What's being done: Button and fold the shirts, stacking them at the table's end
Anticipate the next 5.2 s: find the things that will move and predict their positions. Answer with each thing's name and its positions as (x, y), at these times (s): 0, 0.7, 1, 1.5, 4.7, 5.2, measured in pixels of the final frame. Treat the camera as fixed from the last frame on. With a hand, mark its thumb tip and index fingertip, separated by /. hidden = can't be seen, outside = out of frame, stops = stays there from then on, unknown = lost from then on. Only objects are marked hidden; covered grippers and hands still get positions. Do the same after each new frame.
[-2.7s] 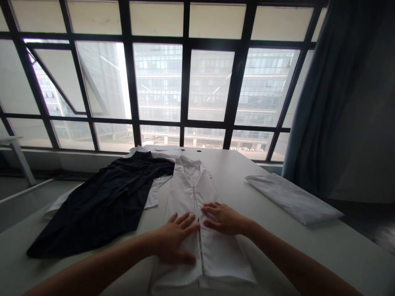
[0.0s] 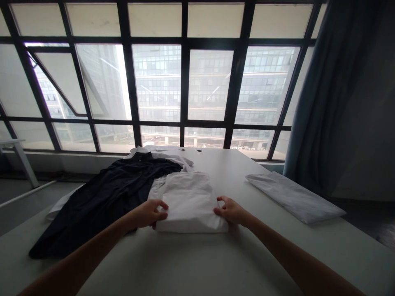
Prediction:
white button-up shirt: (189, 202) (186, 198) (187, 200) (203, 212) stops
left hand: (170, 215)/(167, 211) (190, 224)/(187, 207) (185, 221)/(188, 207) (178, 202)/(183, 195) (177, 230)/(185, 213) (177, 230)/(185, 213)
right hand: (214, 209)/(216, 201) (185, 216)/(184, 202) (189, 223)/(191, 207) (187, 222)/(190, 208) unknown

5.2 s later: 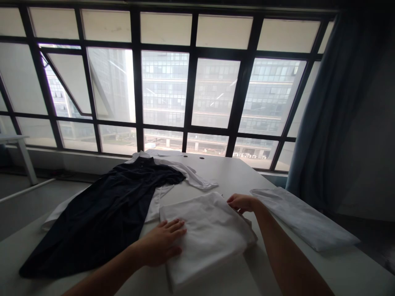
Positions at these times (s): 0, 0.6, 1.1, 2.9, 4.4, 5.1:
white button-up shirt: (207, 233) (208, 234) (200, 234) (222, 242) (308, 218) (298, 215)
left hand: (179, 253)/(188, 232) (182, 249)/(189, 231) (195, 280)/(193, 234) (197, 276)/(200, 271) (195, 250)/(197, 250) (147, 207)/(143, 207)
right hand: (226, 208)/(227, 210) (234, 206)/(235, 210) (216, 218)/(216, 207) (231, 220)/(237, 220) (266, 205)/(268, 199) (246, 203)/(248, 199)

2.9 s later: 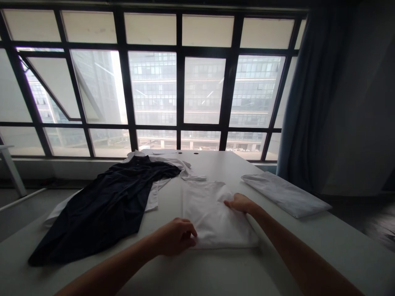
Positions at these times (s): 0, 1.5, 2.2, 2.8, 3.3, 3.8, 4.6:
white button-up shirt: (214, 214) (289, 192) (281, 189) stops
navy short-sleeved shirt: (105, 204) (105, 204) (104, 203) (130, 209) (128, 209) (188, 209) (207, 220)
left hand: (195, 244)/(197, 242) (192, 227)/(194, 227) (147, 199)/(142, 199) (188, 217)/(184, 217) (179, 233)/(174, 229) (175, 217)/(178, 212) (185, 254)/(184, 252)
right hand: (225, 202)/(230, 202) (256, 188)/(257, 183) (238, 187)/(240, 184) (216, 196)/(214, 192) (186, 189)/(183, 188) (241, 171)/(240, 170) (226, 221)/(223, 219)

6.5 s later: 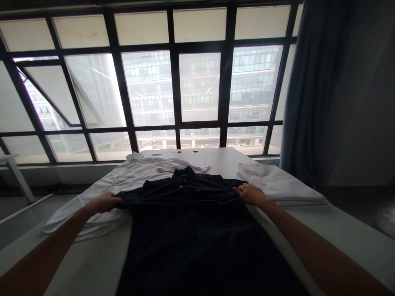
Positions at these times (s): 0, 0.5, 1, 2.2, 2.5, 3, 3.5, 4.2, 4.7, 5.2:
navy short-sleeved shirt: (194, 230) (189, 217) (194, 208) (191, 208) (192, 211) (193, 218) (192, 220) (192, 228) (196, 226) (193, 225)
right hand: (234, 188)/(239, 193) (230, 181)/(233, 180) (235, 174)/(236, 172) (191, 179)/(191, 179) (188, 178)/(187, 181) (187, 181)/(188, 182) (187, 184)/(187, 183) (191, 180)/(190, 180) stops

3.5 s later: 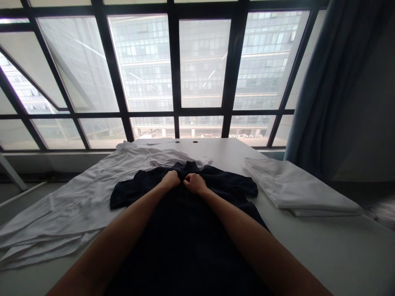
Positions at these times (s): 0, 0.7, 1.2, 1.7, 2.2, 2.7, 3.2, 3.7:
navy short-sleeved shirt: (188, 226) (188, 236) (193, 233) (189, 233) (189, 235) (188, 233) (190, 226) (189, 224)
left hand: (179, 181)/(179, 183) (184, 178)/(185, 180) (185, 182)/(184, 185) (186, 180)/(186, 181) (185, 177)/(186, 179) stops
right hand: (184, 182)/(185, 181) (189, 177)/(188, 178) (191, 179)/(188, 178) (190, 178)/(189, 179) (188, 178)/(189, 179) (187, 178)/(188, 178) (187, 174)/(187, 175) (186, 178)/(187, 178)

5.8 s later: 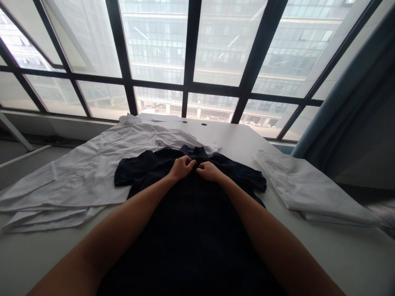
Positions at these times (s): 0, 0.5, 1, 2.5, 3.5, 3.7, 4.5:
left hand: (195, 162)/(192, 165) (191, 176)/(192, 178) (191, 174)/(191, 178) (193, 172)/(193, 176) stops

